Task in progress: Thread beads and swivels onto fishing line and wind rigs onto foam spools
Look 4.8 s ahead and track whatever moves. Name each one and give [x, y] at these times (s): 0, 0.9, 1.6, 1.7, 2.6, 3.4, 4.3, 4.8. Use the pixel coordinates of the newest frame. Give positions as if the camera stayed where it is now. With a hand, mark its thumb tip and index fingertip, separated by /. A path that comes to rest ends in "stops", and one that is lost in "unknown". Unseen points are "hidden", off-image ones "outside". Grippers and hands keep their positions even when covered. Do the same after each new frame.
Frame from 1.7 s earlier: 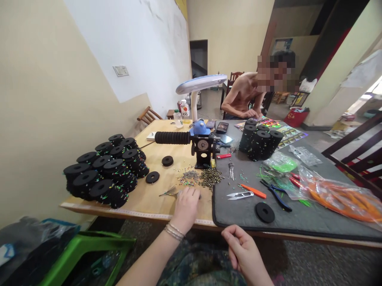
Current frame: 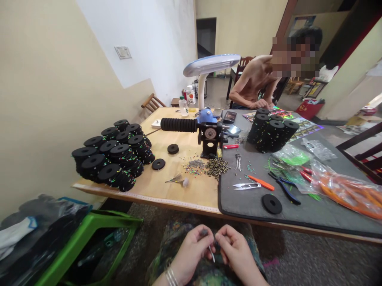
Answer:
gray stopper bundle with white stem: [209, 247] [207, 246] [208, 240] [208, 239] [204, 239] [193, 229] [198, 236] [204, 239]
left hand: [216, 235]/[211, 238] [213, 232]/[210, 236] [216, 237]/[213, 241] [216, 238]/[213, 242] [215, 238]/[216, 241] [198, 220]/[201, 221] [210, 225]/[207, 232] [213, 233]/[213, 228]
right hand: [215, 232]/[218, 242] [212, 235]/[217, 248] [214, 231]/[217, 239] [218, 228]/[219, 236] [217, 230]/[219, 236] [220, 236]/[224, 243] [217, 240]/[218, 249] [213, 234]/[218, 242]

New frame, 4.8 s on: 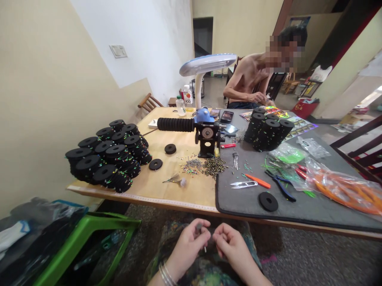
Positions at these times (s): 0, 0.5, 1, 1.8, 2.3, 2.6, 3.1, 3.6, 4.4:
gray stopper bundle with white stem: [202, 238] [207, 243] [209, 245] [205, 239] stops
left hand: [211, 232]/[210, 227] [217, 235]/[211, 239] [220, 238]/[215, 243] [212, 225]/[210, 231] [213, 225]/[210, 231] [213, 226]/[210, 232] [216, 231]/[213, 237] [217, 231]/[213, 237] [214, 241]/[214, 241]
right hand: [210, 233]/[216, 240] [214, 227]/[218, 236] [213, 230]/[216, 237] [212, 235]/[215, 245] [211, 235]/[215, 245] [210, 236]/[215, 245] [213, 229]/[216, 237] [217, 227]/[218, 235] [222, 225]/[222, 234]

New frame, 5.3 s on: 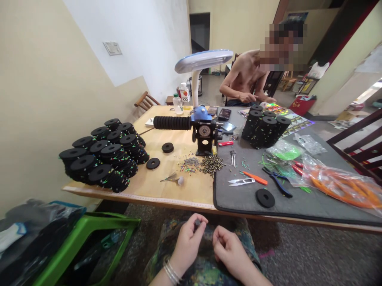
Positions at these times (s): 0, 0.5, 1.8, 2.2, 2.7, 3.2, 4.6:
gray stopper bundle with white stem: [198, 226] [192, 232] [187, 221] [185, 210] [184, 209] [188, 213] hidden
left hand: [206, 222]/[208, 225] [202, 225]/[203, 226] [199, 203]/[195, 207] [196, 196]/[191, 198] [194, 194]/[189, 196] [200, 200]/[195, 204] [221, 225]/[219, 225]
right hand: [214, 243]/[216, 246] [213, 229]/[218, 236] [216, 229]/[216, 239] [220, 226]/[212, 236] [218, 224]/[209, 232] [218, 225]/[209, 229] [214, 218]/[214, 226]

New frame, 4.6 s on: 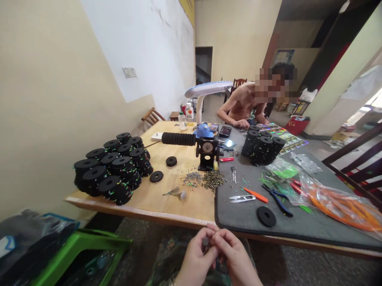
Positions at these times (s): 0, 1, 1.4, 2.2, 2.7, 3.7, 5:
gray stopper bundle with yellow stem: [181, 195] [181, 195] [185, 204] [198, 228] [204, 245] [200, 246] [200, 244]
left hand: [223, 243]/[220, 243] [205, 207]/[213, 197] [179, 196]/[188, 189] [204, 234]/[202, 230] [211, 250]/[208, 249] [211, 246]/[206, 250] [210, 246]/[205, 251]
right hand: [215, 235]/[215, 244] [222, 227]/[222, 235] [221, 231]/[221, 241] [216, 231]/[217, 242] [212, 239]/[214, 249] [210, 245]/[213, 256] [208, 247]/[212, 260]

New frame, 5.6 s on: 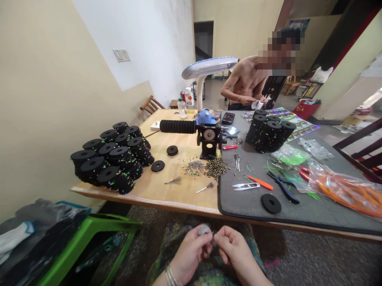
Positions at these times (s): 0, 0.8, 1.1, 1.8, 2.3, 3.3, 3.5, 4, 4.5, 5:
gray stopper bundle with yellow stem: [204, 231] [205, 235] [201, 235] [192, 226] [193, 216] [186, 184] stops
left hand: [213, 233]/[209, 237] [214, 241]/[210, 245] [215, 236]/[212, 241] [205, 229]/[199, 231] [209, 217]/[204, 221] [208, 204]/[207, 202] [223, 216]/[222, 218] [210, 204]/[207, 208] [211, 205]/[208, 209] [225, 231]/[218, 238]
right hand: [213, 231]/[217, 243] [218, 224]/[221, 234] [216, 228]/[219, 237] [217, 239]/[219, 248] [218, 232]/[213, 240] [225, 223]/[223, 230] [221, 226]/[220, 235] [227, 217]/[211, 232] [227, 220]/[211, 231] [224, 231]/[219, 224]

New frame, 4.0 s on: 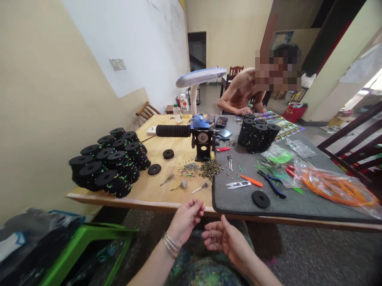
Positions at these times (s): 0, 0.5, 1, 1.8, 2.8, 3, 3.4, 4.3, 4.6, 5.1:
silver thread snips: [238, 184] [238, 184] [238, 184] [234, 184] [224, 222] [221, 222] [220, 223] [237, 189] stops
left hand: [204, 201]/[202, 206] [205, 202]/[202, 206] [217, 225]/[212, 232] [216, 228]/[210, 234] [218, 231]/[213, 239] [217, 232]/[212, 239] [218, 233]/[213, 241] [211, 219]/[208, 228] [198, 207]/[200, 212] [187, 205]/[188, 209]
right hand: [221, 214]/[206, 228] [220, 216]/[206, 228] [217, 225]/[213, 220] [243, 189]/[238, 188] [225, 224]/[229, 234] [223, 225]/[226, 236] [222, 225]/[225, 236] [218, 206]/[207, 208] [207, 212]/[200, 222] [202, 212]/[204, 220]

